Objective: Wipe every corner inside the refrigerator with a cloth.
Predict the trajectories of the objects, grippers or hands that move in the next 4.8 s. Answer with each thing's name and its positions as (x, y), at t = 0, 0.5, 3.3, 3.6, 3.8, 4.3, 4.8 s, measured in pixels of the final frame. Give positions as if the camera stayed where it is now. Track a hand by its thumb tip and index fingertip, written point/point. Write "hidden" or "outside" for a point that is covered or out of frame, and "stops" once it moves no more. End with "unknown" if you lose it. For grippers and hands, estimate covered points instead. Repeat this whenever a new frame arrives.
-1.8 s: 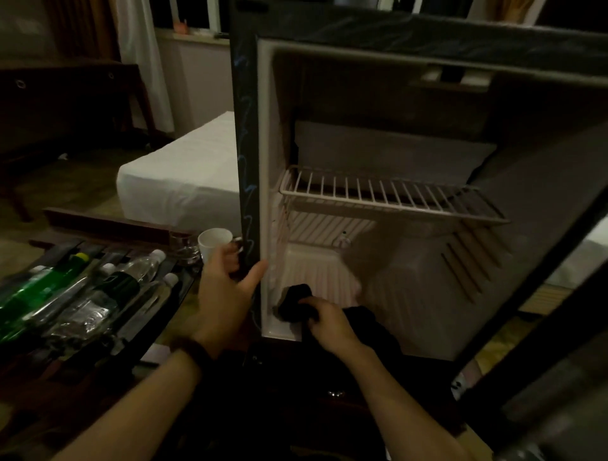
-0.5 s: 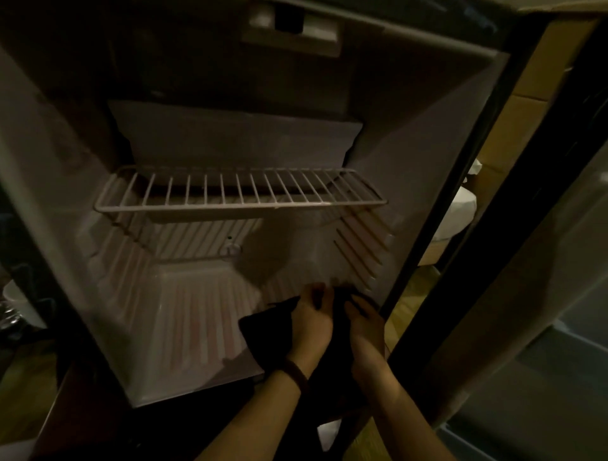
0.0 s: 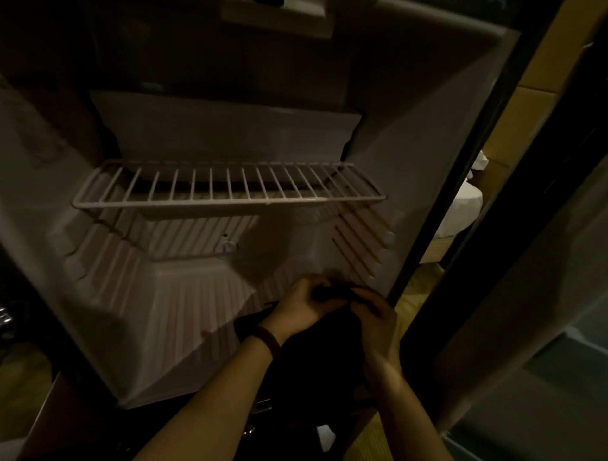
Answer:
dark blue cloth: (315, 347) (339, 340) (343, 322) (330, 299) (330, 301) (335, 330) (328, 302)
left hand: (344, 297)/(340, 299) (354, 278)/(362, 283) (359, 260)/(359, 260) (335, 228)/(339, 228) (341, 235)/(346, 234) (361, 275)/(362, 270) (335, 232)/(338, 234)
right hand: (352, 305)/(347, 292) (362, 314)/(376, 297) (375, 295)/(419, 269) (366, 289)/(415, 265) (365, 289)/(411, 271) (365, 292)/(412, 267) (360, 286)/(411, 265)

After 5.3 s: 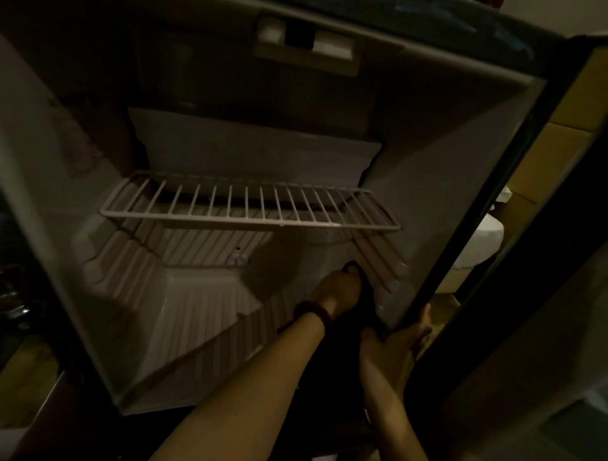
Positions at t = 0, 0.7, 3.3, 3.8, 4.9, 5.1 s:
dark blue cloth: (337, 347) (351, 349) (353, 320) (368, 323) (356, 321) (356, 306)
left hand: (346, 264)/(351, 280) (375, 279)/(384, 288) (372, 261)/(365, 260) (382, 263)/(379, 265) (378, 260)/(385, 264) (364, 240)/(366, 241)
right hand: (365, 325)/(422, 296) (384, 325)/(426, 300) (374, 328)/(430, 303) (375, 332)/(424, 300) (364, 320)/(422, 300) (366, 322)/(425, 300)

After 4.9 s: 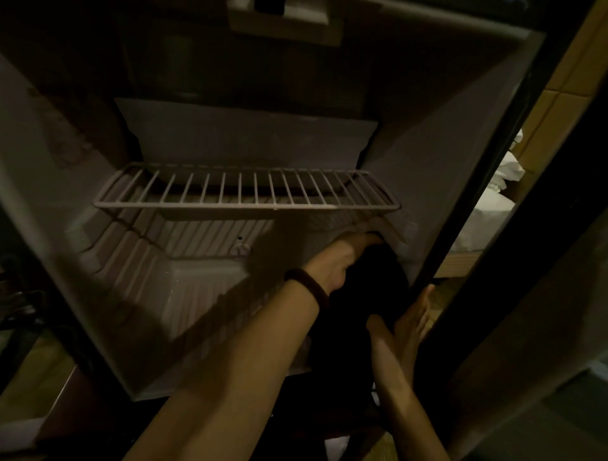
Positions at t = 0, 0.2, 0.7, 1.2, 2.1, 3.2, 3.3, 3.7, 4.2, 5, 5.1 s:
dark blue cloth: (359, 304) (359, 290) (364, 298) (374, 296) (385, 288) (289, 400) (270, 409) outside hidden (420, 72) (355, 74)
left hand: (379, 243)/(386, 247) (365, 223)/(367, 225) (376, 235)/(375, 238) (390, 232)/(397, 238) (381, 230)/(392, 236) (267, 354)/(260, 343) (243, 348)/(255, 321) outside/(25, 238) outside outside outside
right hand: (366, 303)/(426, 281) (368, 304)/(429, 280) (366, 310)/(428, 279) (369, 319)/(419, 281) (353, 308)/(416, 278) (347, 295)/(333, 296) (296, 298)/(286, 293) unknown

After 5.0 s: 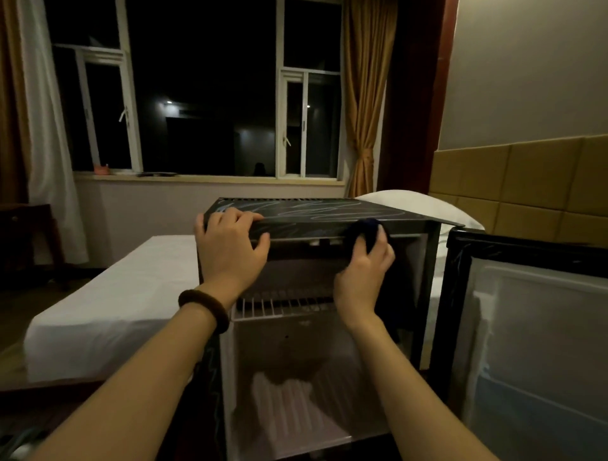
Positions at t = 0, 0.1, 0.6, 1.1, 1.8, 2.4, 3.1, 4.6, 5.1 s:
dark blue cloth: (380, 257) (355, 257) (341, 274) (348, 266) (271, 277) (232, 306) (248, 416) outside (253, 453)
left hand: (265, 229)/(257, 215) (262, 228)/(256, 213) (258, 232)/(258, 209) (236, 234)/(254, 207) (185, 270)/(196, 234) (176, 301)/(192, 281) (183, 371)/(196, 353) (171, 451)/(188, 429) outside/(186, 452)
right hand: (352, 267)/(360, 233) (350, 277)/(352, 245) (338, 258)/(351, 228) (331, 260)/(342, 229) (226, 273)/(223, 243) (216, 310)/(206, 280) (234, 404)/(224, 395) outside (254, 456)/(234, 438)

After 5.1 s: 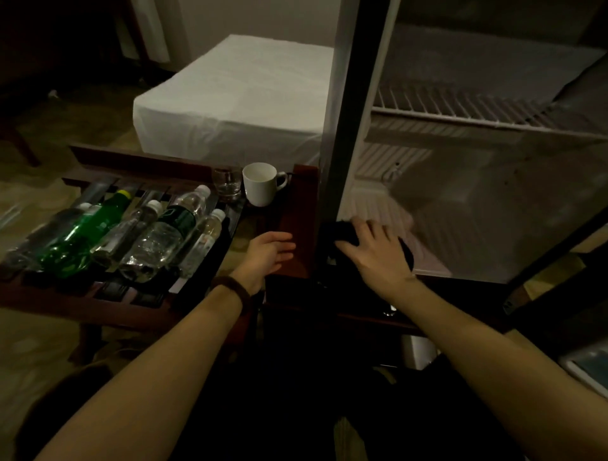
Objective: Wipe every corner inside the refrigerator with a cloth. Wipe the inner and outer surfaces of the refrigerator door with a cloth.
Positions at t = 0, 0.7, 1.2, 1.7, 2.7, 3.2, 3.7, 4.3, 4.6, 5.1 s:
dark blue cloth: (356, 257) (387, 286) (362, 302) (425, 295) (517, 301) (551, 313) outside outside outside (591, 272)
mini fridge door: (575, 314) (575, 314) (575, 314) (575, 314) outside outside outside outside outside outside
left hand: (277, 249)/(293, 238) (285, 271)/(299, 264) (300, 281)/(310, 285) (423, 290)/(426, 283) (543, 252)/(518, 239) (579, 266)/(565, 253) outside outside outside (601, 277)/outside
right hand: (356, 259)/(340, 239) (377, 314)/(374, 299) (354, 298)/(351, 279) (434, 271)/(420, 266) (603, 299)/outside outside outside outside outside outside

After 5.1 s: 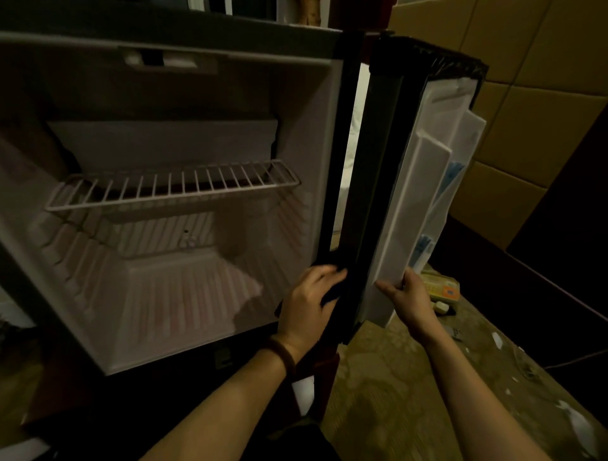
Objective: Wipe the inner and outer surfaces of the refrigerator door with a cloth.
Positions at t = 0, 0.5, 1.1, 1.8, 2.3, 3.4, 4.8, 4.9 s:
dark blue cloth: (325, 290) (322, 297) (320, 348) (299, 254) (312, 189) (308, 204) (379, 258) (395, 254)
left hand: (334, 291)/(343, 264) (324, 289)/(329, 273) (320, 334)/(328, 332) (305, 236)/(315, 233) (265, 188)/(278, 175) (224, 203)/(236, 195) (388, 233)/(393, 218) (400, 197)/(391, 179)
right hand: (378, 280)/(381, 266) (376, 279)/(381, 261) (375, 281)/(381, 263) (268, 272)/(315, 230) (295, 180)/(338, 158) (296, 218)/(339, 180) (367, 256)/(416, 210) (394, 235)/(434, 191)

